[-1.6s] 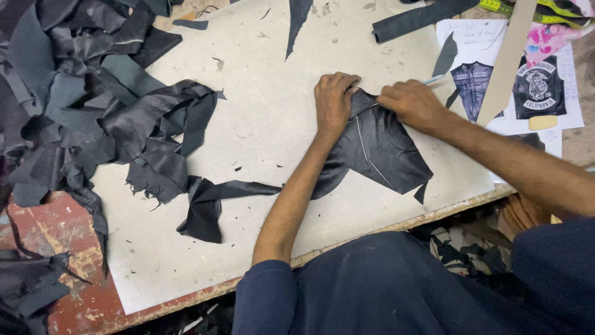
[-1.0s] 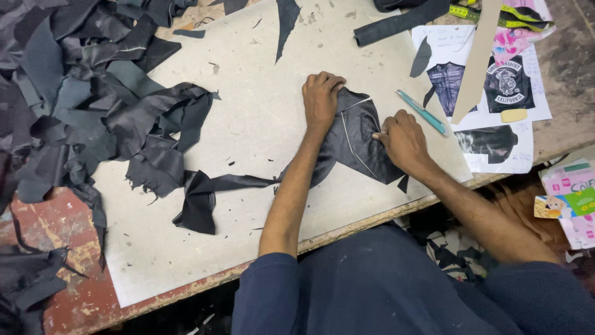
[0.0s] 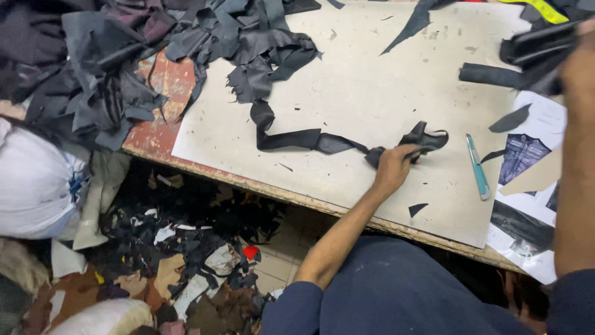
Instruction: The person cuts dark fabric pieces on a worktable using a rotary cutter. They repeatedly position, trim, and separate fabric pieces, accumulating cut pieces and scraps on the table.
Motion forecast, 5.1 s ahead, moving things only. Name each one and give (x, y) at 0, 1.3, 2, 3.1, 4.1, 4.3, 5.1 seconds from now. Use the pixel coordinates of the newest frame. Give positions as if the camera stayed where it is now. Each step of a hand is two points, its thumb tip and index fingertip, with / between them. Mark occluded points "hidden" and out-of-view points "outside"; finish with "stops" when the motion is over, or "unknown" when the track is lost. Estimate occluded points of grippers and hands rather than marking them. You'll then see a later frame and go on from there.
teal cutting knife: (478, 167) (478, 167) (478, 167) (468, 155) (372, 180) (425, 220) (489, 145)
long ragged black leather strip: (344, 144) (380, 129) (376, 179) (386, 179) stops
angular black leather panel: (549, 51) (562, 64) stops
left hand: (408, 157)/(420, 147) (287, 89)/(285, 86) (369, 162)/(336, 140) (329, 140)/(320, 132) stops
right hand: (534, 47)/(551, 39) (468, 180)/(467, 168) (444, 211)/(444, 211) (451, 151)/(453, 147) (348, 176)/(342, 167) (414, 225)/(407, 207) (462, 166)/(449, 156)

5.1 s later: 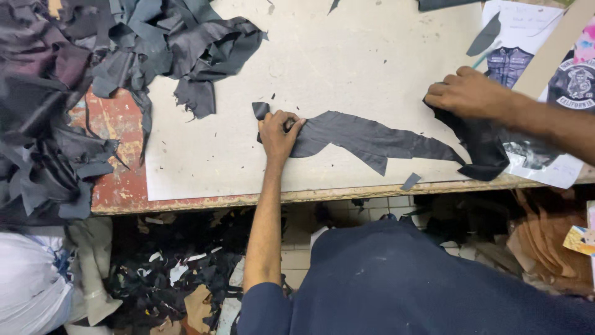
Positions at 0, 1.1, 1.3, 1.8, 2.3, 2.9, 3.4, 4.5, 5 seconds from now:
teal cutting knife: (470, 71) (448, 128) (370, 116) (382, 52) (379, 119) outside (472, 15) stops
long ragged black leather strip: (381, 141) (381, 141) (381, 141) (381, 141) (422, 153) (451, 125) (371, 152) hidden hidden
short black leather band: hidden hidden hidden hidden (358, 128) outside outside hidden hidden
left hand: (304, 121)/(296, 122) (308, 123)/(302, 124) (311, 122)/(304, 123) (310, 124)/(303, 124) (294, 120)/(288, 122) (438, 133)/(432, 128) (337, 179)/(334, 174) (204, 244)/(210, 233) (94, 207)/(100, 203)
right hand: (448, 101)/(433, 96) (434, 131)/(426, 123) (346, 130)/(337, 131) (354, 84)/(349, 82) (370, 127)/(375, 119) (442, 4)/outside (500, 89)/(498, 76) (298, 195)/(291, 192) (248, 179)/(240, 177)

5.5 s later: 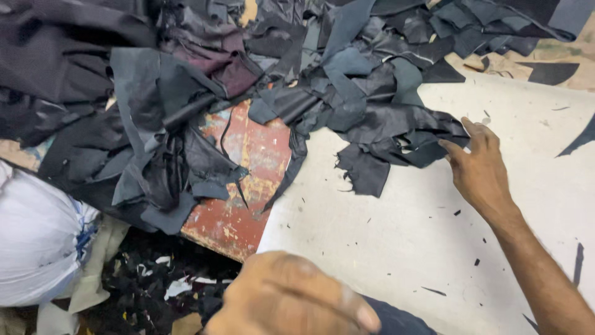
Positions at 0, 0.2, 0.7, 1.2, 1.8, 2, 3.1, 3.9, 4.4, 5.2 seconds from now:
teal cutting knife: outside outside outside outside outside outside outside outside (533, 281) outside
wide black leather piece: (409, 130) (395, 124) (498, 176) outside (473, 261) (480, 265) stops
left hand: outside (425, 164)/(419, 137) (397, 107)/(426, 100) (545, 70)/outside (397, 258)/(414, 241) (463, 257)/(455, 221) (526, 312)/(510, 254) (457, 252)/(450, 212) (480, 257)/(505, 240) (523, 228)/(530, 207)
right hand: (450, 160)/(443, 144) (430, 140)/(428, 119) (585, 184)/outside outside outside/(528, 308) outside/(527, 308) (584, 316)/(589, 309) outside (532, 284)/(536, 281) outside

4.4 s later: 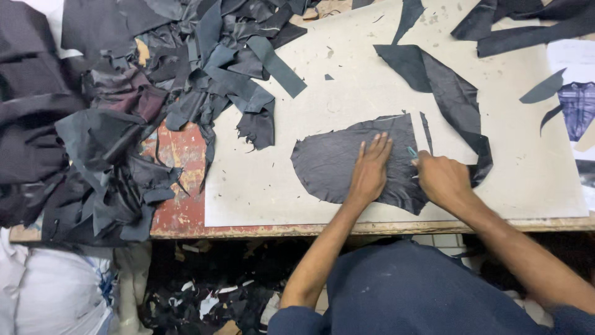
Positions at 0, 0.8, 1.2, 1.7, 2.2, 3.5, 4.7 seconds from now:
teal cutting knife: (416, 157) (439, 243) (486, 179) (350, 135) (474, 127) (354, 162) (380, 191)
left hand: (378, 158)/(389, 136) (402, 122)/(400, 103) (346, 174)/(341, 143) (305, 145)/(286, 131) (305, 147)/(300, 137) (306, 162)/(309, 148) (316, 191)/(312, 163)
right hand: (419, 161)/(426, 158) (439, 248)/(443, 248) (477, 182)/(474, 175) (330, 142)/(320, 138) (448, 127)/(432, 124) (332, 172)/(324, 166) (356, 201)/(345, 194)

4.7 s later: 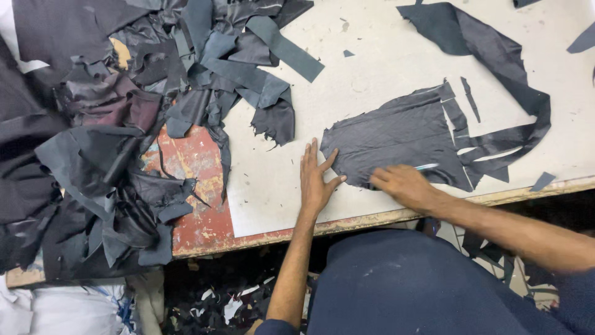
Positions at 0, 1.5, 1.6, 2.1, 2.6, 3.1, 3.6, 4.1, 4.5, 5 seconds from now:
teal cutting knife: (416, 169) (407, 158) (415, 149) (404, 118) (412, 137) (436, 112) (570, 29) outside outside outside
wide black leather piece: (395, 141) (395, 141) (395, 141) (409, 148) (401, 158) (423, 130) (540, 13) outside outside (577, 9)
long tapered black leather strip: (493, 54) (493, 54) (493, 54) (493, 54) (493, 54) (493, 54) (495, 63) (459, 79) (383, 20) outside
small narrow leather offcut: hidden (343, 161) (338, 153) (340, 125) (363, 105) (354, 112) hidden hidden hidden hidden
left hand: (347, 179)/(337, 151) (336, 133)/(332, 132) (324, 123)/(322, 125) (371, 116)/(363, 106) (331, 107)/(325, 107) (326, 114)/(324, 114) (484, 101)/(480, 94) (441, 40)/(454, 28) outside outside
right hand: (388, 184)/(375, 178) (406, 168)/(402, 154) (409, 160)/(416, 140) (399, 126)/(404, 108) (398, 145)/(397, 141) (428, 122)/(424, 113) (552, 40)/(562, 26) outside outside outside

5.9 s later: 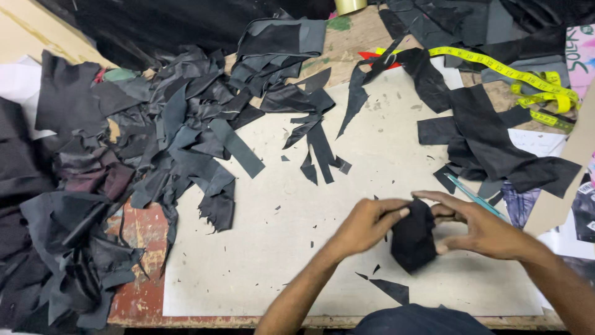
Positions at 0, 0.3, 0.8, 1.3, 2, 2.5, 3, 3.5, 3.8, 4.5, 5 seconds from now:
long tapered black leather strip: (302, 112) (303, 114) (321, 125) (340, 194) (415, 278) (297, 270) (302, 269) (287, 291) stops
matte black polygonal panel: (413, 234) (411, 151) (419, 144) (419, 144) (419, 144) (419, 144) (419, 144) (419, 144) (400, 165) (309, 253) (298, 257)
left hand: (402, 214)/(406, 206) (326, 130)/(297, 113) (432, 297)/(444, 289) (295, 201)/(319, 196) (321, 228)/(321, 226) (253, 246)/(246, 244) (417, 325)/(398, 261) (272, 261)/(255, 237) (280, 264)/(264, 248) (279, 265)/(275, 254) (265, 265)/(258, 250)
right hand: (433, 236)/(424, 190) (424, 156)/(443, 116) (324, 127)/(315, 102) (363, 202)/(362, 201) (515, 264)/(514, 251) (364, 256)/(374, 245) (413, 256)/(419, 240) (404, 214)/(395, 195) (370, 209)/(376, 185) (323, 301)/(323, 265) (325, 310)/(325, 273)

